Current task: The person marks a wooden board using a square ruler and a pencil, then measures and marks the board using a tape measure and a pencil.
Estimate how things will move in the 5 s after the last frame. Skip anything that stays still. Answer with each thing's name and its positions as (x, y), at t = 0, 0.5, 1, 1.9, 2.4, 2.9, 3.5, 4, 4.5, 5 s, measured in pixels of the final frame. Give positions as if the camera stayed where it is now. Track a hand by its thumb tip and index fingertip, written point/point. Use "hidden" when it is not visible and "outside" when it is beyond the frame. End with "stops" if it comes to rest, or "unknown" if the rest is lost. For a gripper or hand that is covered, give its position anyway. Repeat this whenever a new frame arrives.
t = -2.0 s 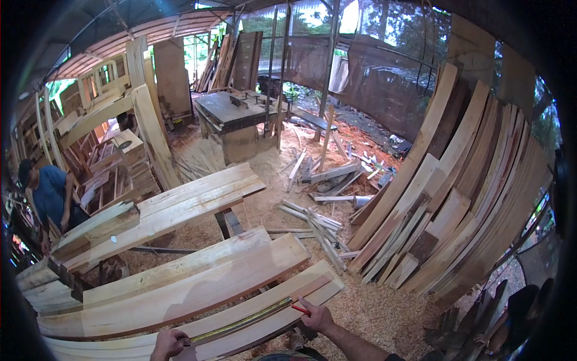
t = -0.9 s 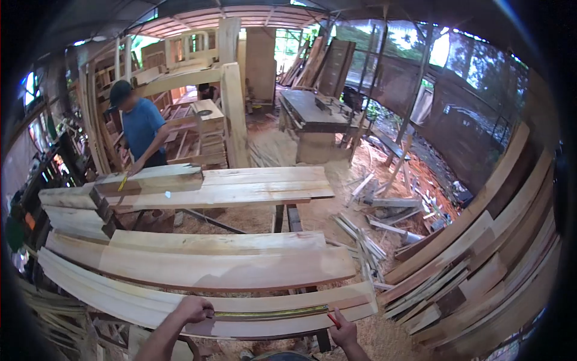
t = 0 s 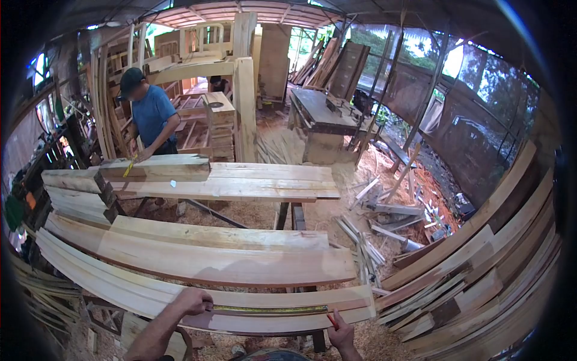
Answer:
red pencil: (332, 320) (332, 321) (331, 325) (331, 325) (330, 326) (331, 325) (331, 325) (331, 325) (333, 324) (339, 298)
right hand: (332, 328)/(336, 310) (332, 327)/(336, 310) (332, 330)/(335, 312) (331, 329)/(336, 313) (331, 330)/(335, 314) (331, 330)/(336, 314) (331, 330)/(336, 313) (331, 329)/(337, 313) (332, 327)/(336, 314) (336, 304)/(335, 304)

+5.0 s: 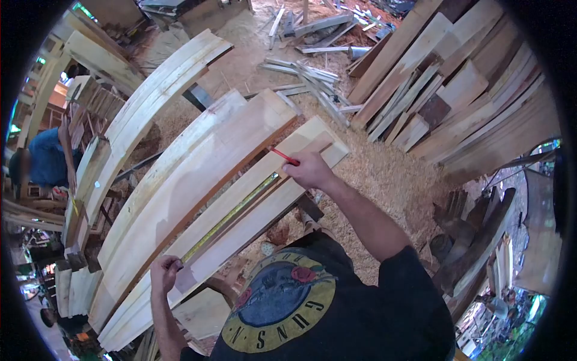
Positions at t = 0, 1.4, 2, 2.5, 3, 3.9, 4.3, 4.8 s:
red pencil: (285, 156) (269, 159) stops

